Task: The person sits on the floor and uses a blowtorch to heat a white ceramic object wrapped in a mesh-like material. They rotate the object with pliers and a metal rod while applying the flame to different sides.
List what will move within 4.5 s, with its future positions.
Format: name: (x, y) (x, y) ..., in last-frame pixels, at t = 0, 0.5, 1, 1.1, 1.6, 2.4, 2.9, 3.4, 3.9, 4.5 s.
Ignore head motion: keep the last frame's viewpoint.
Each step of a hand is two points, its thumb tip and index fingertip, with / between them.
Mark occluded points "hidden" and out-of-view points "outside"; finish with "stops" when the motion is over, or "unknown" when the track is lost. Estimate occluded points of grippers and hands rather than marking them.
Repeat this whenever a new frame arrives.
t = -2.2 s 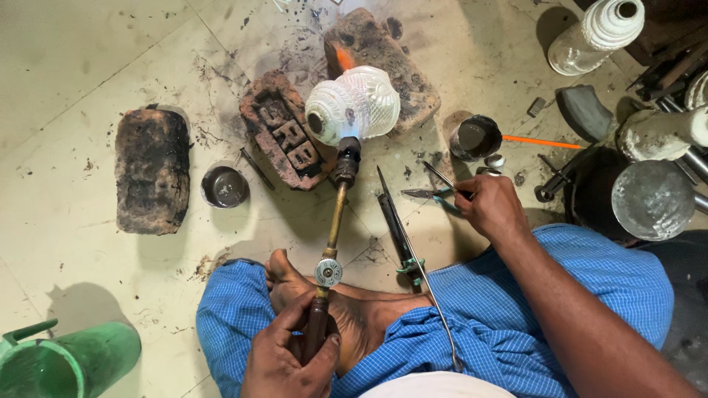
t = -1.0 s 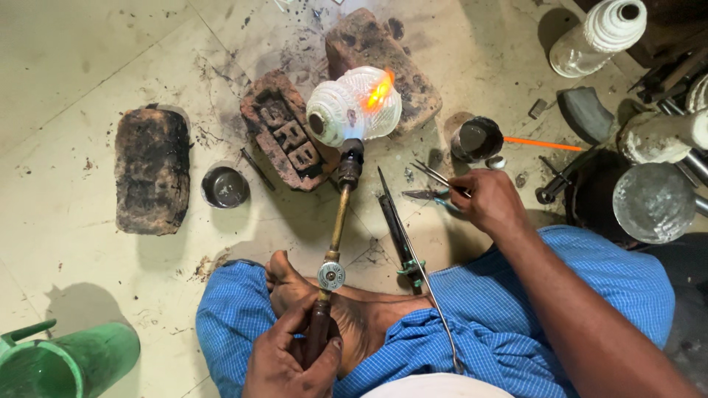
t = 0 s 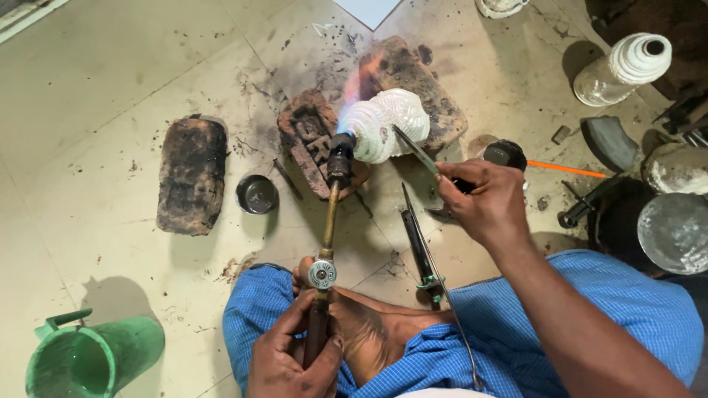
brass blowtorch: (323, 265) (325, 269) (330, 269) (331, 270) (356, 251) (359, 238) (363, 274) (336, 262) (323, 257) (325, 261)
steel tweezers: (427, 160) (415, 158) (416, 158) (419, 156) (461, 230) (583, 249) stops
long metal rod with loop end: (444, 285) (444, 285) (444, 285) (444, 285) (444, 285) (444, 285) (444, 285) (444, 285) (432, 275) (527, 238)
left hand: (335, 337)/(323, 292) (334, 341)/(320, 291) (336, 341)/(325, 296) (335, 342)/(323, 294) (360, 329)/(348, 291) (367, 338)/(355, 289) (369, 332)/(355, 288) (353, 337)/(337, 296) (344, 337)/(328, 286) (345, 337)/(330, 285)
right hand: (441, 179)/(440, 163) (427, 177)/(428, 160) (422, 178)/(426, 159) (428, 175)/(431, 156) (463, 255)/(458, 231) (376, 298)/(366, 261) (380, 295)/(372, 257) (421, 251)/(416, 221) (422, 287)/(419, 271) (529, 252)/(527, 235)

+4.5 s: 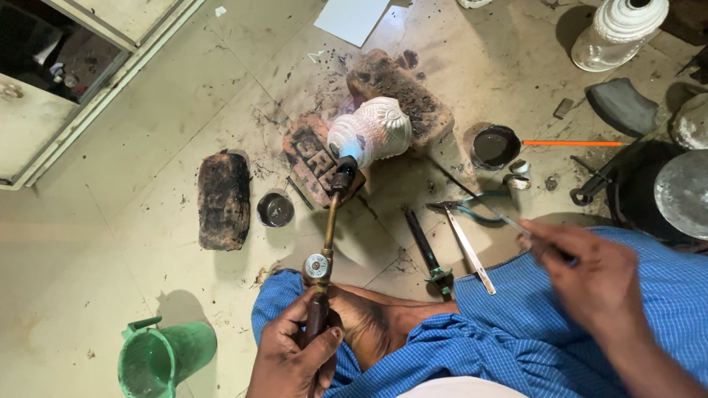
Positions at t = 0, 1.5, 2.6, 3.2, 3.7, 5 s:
long metal rod with loop end: (520, 228) (488, 180) (487, 171) (487, 174) (481, 178) (476, 174)
left hand: (337, 333)/(329, 287) (341, 335)/(338, 294) (337, 336)/(327, 289) (338, 334)/(329, 291) (340, 332)/(337, 300) (336, 332)/(332, 295)
right hand: (526, 243)/(524, 225) (494, 194)/(480, 177) (499, 185)/(494, 165) (497, 190)/(496, 172) (488, 188)/(485, 176) (484, 186)/(479, 174)

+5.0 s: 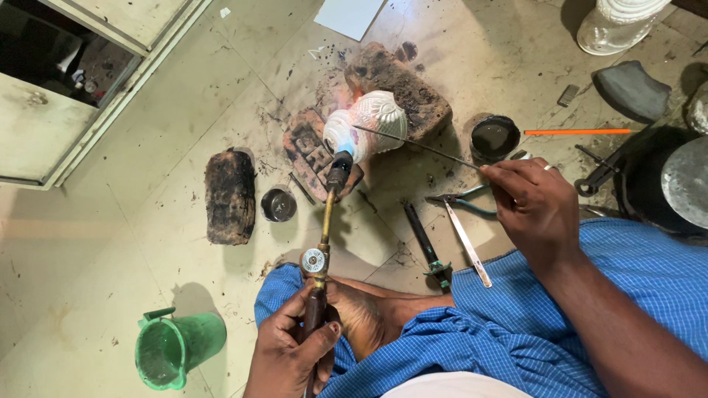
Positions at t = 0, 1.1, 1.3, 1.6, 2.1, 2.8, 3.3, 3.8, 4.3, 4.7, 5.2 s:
long metal rod with loop end: (482, 169) (480, 170) (480, 171) (494, 180) (467, 286) (457, 274) stops
blue-handled pliers: (464, 200) (464, 200) (464, 200) (464, 200) (464, 200) (478, 194) (468, 173) (448, 143) (439, 144) (435, 140) (440, 133)
left hand: (337, 327)/(336, 290) (336, 327)/(330, 285) (338, 326)/(337, 297) (336, 326)/(330, 286) (331, 342)/(329, 303) (331, 343)/(326, 300) (328, 333)/(321, 294) (332, 335)/(327, 298) stops
right hand: (490, 182)/(484, 169) (487, 184)/(482, 170) (486, 182)/(482, 171) (495, 184)/(493, 172) (487, 318)/(461, 278) (482, 210)/(495, 212) (484, 173)/(481, 183) (448, 154)/(464, 159) (439, 154)/(455, 164) (438, 147)/(453, 156) (444, 145)/(456, 144)

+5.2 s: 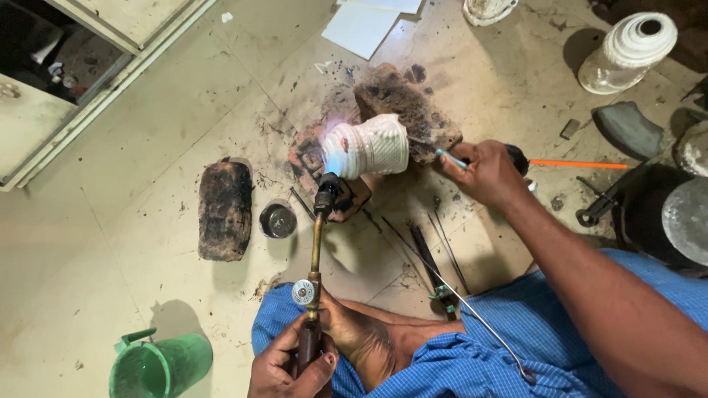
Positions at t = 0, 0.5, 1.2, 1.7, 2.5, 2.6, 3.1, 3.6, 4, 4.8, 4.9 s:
brass blowtorch: (309, 286) (316, 280) (324, 284) (309, 287) (308, 283) (307, 283) (327, 278) (337, 273) (333, 277) (323, 278) (326, 278)
long metal rod with loop end: (458, 294) (458, 294) (458, 294) (458, 294) (458, 294) (458, 294) (458, 294) (458, 294) (449, 291) (526, 171) (527, 154)
blue-handled pliers: (445, 155) (444, 160) (446, 188) (432, 186) (428, 168) (424, 163) (428, 165) (466, 238) (477, 240) stops
left hand: (329, 358)/(324, 317) (336, 352)/(332, 308) (341, 351)/(328, 305) (329, 356)/(316, 315) (327, 354)/(317, 309) (327, 355)/(322, 312) (343, 346)/(331, 299) (355, 343)/(347, 304) (352, 350)/(344, 304) (344, 352)/(334, 307) (347, 354)/(337, 304)
right hand: (445, 165)/(455, 165) (444, 169)/(459, 176) (446, 193)/(455, 208) (430, 197)/(443, 199) (423, 170)/(435, 177) (421, 167)/(431, 171) (428, 169)/(439, 181) (463, 256)/(476, 250) (446, 297)/(447, 288) (542, 192)/(530, 170) (536, 161)/(526, 152)

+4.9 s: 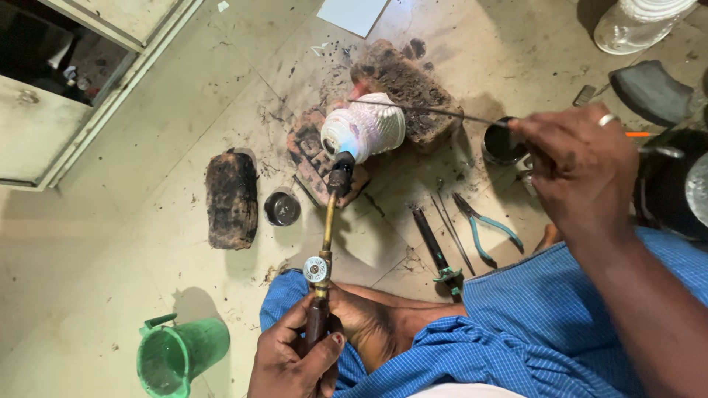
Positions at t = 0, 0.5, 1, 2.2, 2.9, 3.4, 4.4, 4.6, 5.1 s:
long metal rod with loop end: (511, 127) (507, 130) (500, 131) (496, 132) (496, 129) (497, 138) stops
right hand: (529, 134)/(515, 125) (528, 148)/(510, 136) (517, 142)/(494, 134) (512, 142)/(488, 136) (508, 145)/(493, 134) (507, 147)/(493, 141) (512, 150)/(495, 142) (507, 156)/(493, 146) (507, 154)/(493, 144)

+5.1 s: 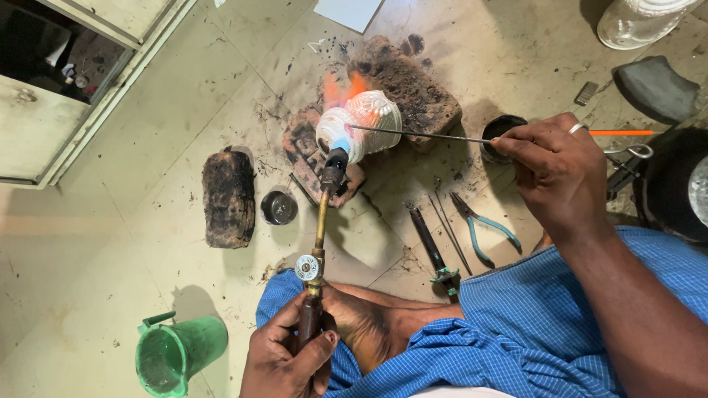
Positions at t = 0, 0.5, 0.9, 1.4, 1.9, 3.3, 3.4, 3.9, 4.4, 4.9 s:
long metal rod with loop end: (497, 142) (499, 140) (494, 139) (496, 141) (496, 139) (492, 178) stops
right hand: (511, 153)/(497, 142) (514, 154)/(500, 141) (506, 147)/(493, 138) (507, 150)/(497, 142) (509, 147)/(501, 144) (500, 188)/(495, 177) (499, 188)/(495, 178) (499, 190)/(495, 178) (505, 192)/(496, 179) (504, 194)/(496, 179)

